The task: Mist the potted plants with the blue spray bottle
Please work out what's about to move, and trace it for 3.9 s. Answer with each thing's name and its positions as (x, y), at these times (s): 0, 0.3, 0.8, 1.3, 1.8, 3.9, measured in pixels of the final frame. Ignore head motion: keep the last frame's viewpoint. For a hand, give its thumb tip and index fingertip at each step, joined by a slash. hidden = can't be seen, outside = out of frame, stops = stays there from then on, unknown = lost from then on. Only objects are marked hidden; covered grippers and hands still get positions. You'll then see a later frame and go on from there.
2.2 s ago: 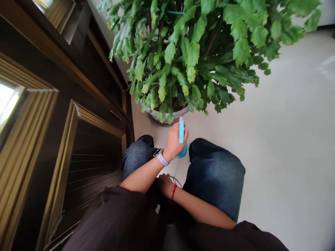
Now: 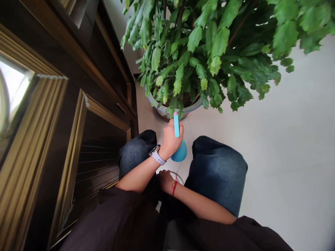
blue spray bottle with pink nozzle: (179, 147) (179, 148) (179, 147) (181, 149) (188, 157) (221, 141)
left hand: (180, 123)/(179, 126) (183, 125)/(182, 126) (183, 124)/(182, 123) (188, 126)/(185, 126) (200, 144)/(192, 136) (194, 156)/(220, 139)
right hand: (161, 181)/(158, 178) (162, 181)/(159, 178) (161, 180)/(159, 179) (165, 185)/(165, 183) (184, 165)/(190, 138) (243, 96)/(227, 94)

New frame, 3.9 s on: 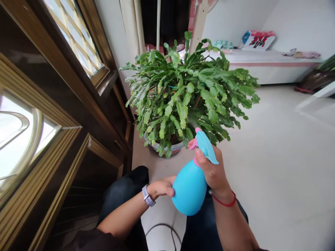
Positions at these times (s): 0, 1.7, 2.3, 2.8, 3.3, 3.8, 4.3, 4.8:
blue spray bottle with pink nozzle: (192, 180) (175, 175) (142, 157) (131, 160) (126, 147) (131, 143) (175, 133) (182, 116)
left hand: (172, 195)/(200, 178) (163, 162)/(178, 182) unknown
right hand: (195, 148)/(188, 144) (170, 155)/(168, 141) (147, 131)/(148, 128) (130, 137)/(138, 122) (127, 126)/(136, 116) (128, 117)/(135, 109) (164, 93)/(160, 97) (163, 86)/(165, 79)

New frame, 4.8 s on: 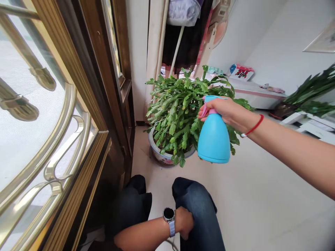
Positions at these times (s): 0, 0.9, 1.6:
blue spray bottle with pink nozzle: (214, 134) (212, 128) (199, 138)
right hand: (199, 108)/(203, 104) (196, 101)/(199, 96) (182, 112)/(188, 108)

